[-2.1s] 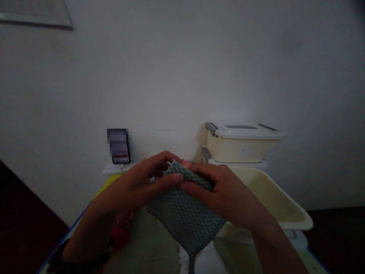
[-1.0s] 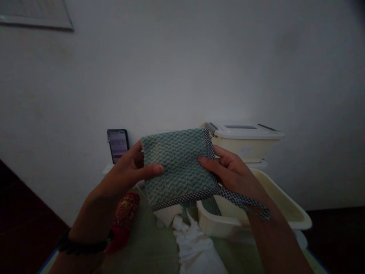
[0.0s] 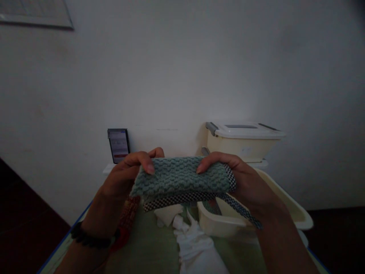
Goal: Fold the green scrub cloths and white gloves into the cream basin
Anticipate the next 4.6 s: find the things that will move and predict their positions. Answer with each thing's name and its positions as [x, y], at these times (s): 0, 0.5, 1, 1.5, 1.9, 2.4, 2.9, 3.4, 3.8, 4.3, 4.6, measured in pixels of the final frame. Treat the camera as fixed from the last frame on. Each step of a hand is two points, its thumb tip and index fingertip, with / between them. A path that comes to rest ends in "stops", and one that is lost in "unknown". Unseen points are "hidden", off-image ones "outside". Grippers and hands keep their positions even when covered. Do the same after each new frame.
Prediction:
green scrub cloth with checkered loop: [182, 180] [180, 176] [183, 168] [184, 169] [184, 177] [192, 181] [219, 153] [223, 175] [231, 185] [231, 197] [227, 202]
left hand: [150, 170]/[142, 177] [155, 165]/[154, 175] [175, 185]/[169, 174] [176, 174]/[173, 162] [180, 174]/[186, 167] [179, 179]/[186, 168] [201, 166]/[189, 158] [227, 182]/[223, 181] [217, 178]/[214, 180] [208, 182]/[209, 179] [205, 180]/[208, 167]
right hand: [203, 172]/[200, 173] [201, 167]/[200, 169] [197, 167]/[200, 152] [191, 172]/[198, 164] [189, 179]/[188, 172] [202, 177]/[198, 172] [237, 147]/[243, 135] [221, 164]/[214, 161] [225, 179]/[224, 176] [226, 188]/[222, 184] [225, 196]/[220, 192]

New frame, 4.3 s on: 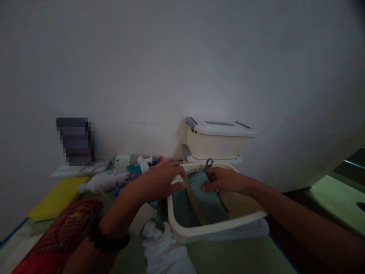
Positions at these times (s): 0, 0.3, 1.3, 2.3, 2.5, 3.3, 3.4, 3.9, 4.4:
green scrub cloth with checkered loop: [206, 198] [202, 203] stops
white latex glove: [143, 218] [143, 218] [143, 218] [143, 218] [136, 214] [133, 220] [132, 221] [126, 220] [124, 227]
left hand: [184, 183]/[186, 180] [181, 181]/[185, 166] [182, 179]/[188, 165] [91, 203]/[96, 198] [103, 198]/[107, 198] [134, 200]/[132, 204] [138, 202]/[136, 205] [134, 204]/[135, 202] [129, 227]/[133, 214]
right hand: [202, 189]/[199, 184] [201, 197]/[197, 192] [205, 216]/[202, 212] [122, 259]/[120, 265] [129, 245]/[119, 238] [143, 233]/[129, 225] [143, 232]/[131, 229] [141, 230]/[136, 222] [140, 226]/[137, 214]

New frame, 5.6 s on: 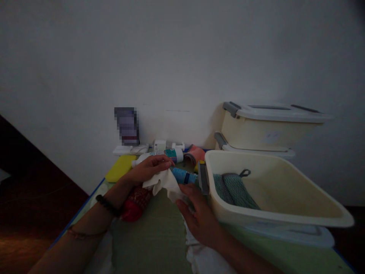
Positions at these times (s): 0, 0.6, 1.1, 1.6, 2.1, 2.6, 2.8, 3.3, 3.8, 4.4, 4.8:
white latex glove: [165, 183] [169, 193] [166, 184] [165, 186] [168, 187] [170, 190] [166, 189] [169, 196] [169, 198] [170, 204] [169, 208]
left hand: [173, 165]/[173, 168] [174, 186]/[171, 181] [172, 164]/[169, 168] [173, 177]/[170, 176] [170, 173]/[170, 171] [174, 179]/[168, 178] [171, 174]/[167, 172] [173, 183]/[173, 183] [174, 194]/[170, 194] [173, 207]/[172, 194] [181, 201]/[172, 184]
right hand: [179, 202]/[173, 189] [182, 197]/[180, 191] [182, 195]/[176, 194] [178, 198]/[179, 196] [184, 198]/[181, 197] [178, 201]/[179, 197] [175, 205]/[176, 202] [183, 198]/[180, 196] [182, 197]/[180, 196] [181, 208]/[179, 206] [182, 190]/[180, 182]

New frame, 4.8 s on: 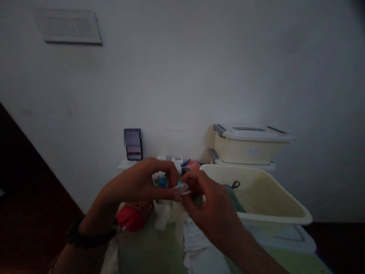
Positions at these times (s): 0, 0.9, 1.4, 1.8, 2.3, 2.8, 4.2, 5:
white latex glove: [170, 209] [187, 185] [178, 186] [178, 191] [185, 199] [203, 194] [188, 196] [183, 199]
left hand: [179, 201]/[173, 190] [178, 159]/[182, 159] [175, 149]/[176, 156] [187, 159]/[174, 168] [200, 166]/[192, 171] [190, 167]/[187, 185] [195, 163]/[194, 168] [198, 156]/[182, 176]
right hand: [179, 195]/[178, 189] [207, 156]/[204, 158] [202, 157]/[204, 160] [200, 160]/[202, 160] [193, 171]/[194, 170] [222, 157]/[221, 168] [208, 148]/[213, 169] [208, 151]/[205, 170]

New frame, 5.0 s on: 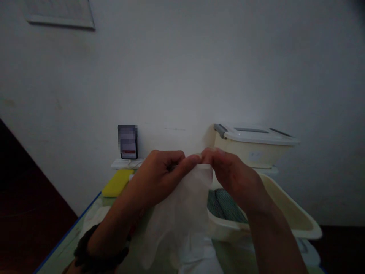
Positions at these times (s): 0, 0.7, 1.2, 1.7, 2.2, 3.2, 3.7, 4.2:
white latex glove: [180, 212] [190, 207] [191, 198] [186, 187] [183, 202] [192, 203] [177, 220] [178, 220]
left hand: [199, 159]/[179, 181] [197, 161]/[181, 178] [195, 155]/[188, 158] [192, 166]/[187, 160] [186, 164]/[187, 147] [187, 174]/[170, 185] [168, 203]/[145, 197] [166, 180]/[155, 182]
right hand: [211, 153]/[207, 176] [207, 158]/[205, 168] [208, 155]/[201, 155] [200, 168]/[186, 151] [196, 176]/[193, 181] [218, 169]/[207, 168] [237, 184]/[229, 196] [224, 177]/[219, 185]

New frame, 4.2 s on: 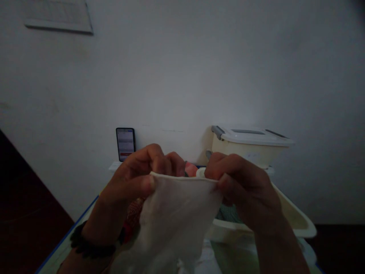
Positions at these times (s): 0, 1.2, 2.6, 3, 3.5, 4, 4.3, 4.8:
white latex glove: [174, 221] [189, 203] [175, 192] [181, 192] [180, 190] [177, 191] [181, 191] [191, 195]
left hand: [162, 182]/[152, 184] [172, 160]/[170, 178] [176, 154]/[169, 149] [172, 159]/[170, 155] [169, 161]/[169, 162] [168, 152]/[168, 149] [177, 158]/[180, 157] [189, 177]/[190, 164]
right hand: [218, 178]/[214, 186] [217, 161]/[212, 174] [208, 158]/[207, 167] [205, 161]/[204, 167] [203, 166]/[205, 173] [207, 162]/[210, 162] [201, 170]/[200, 157] [198, 171]/[199, 171]

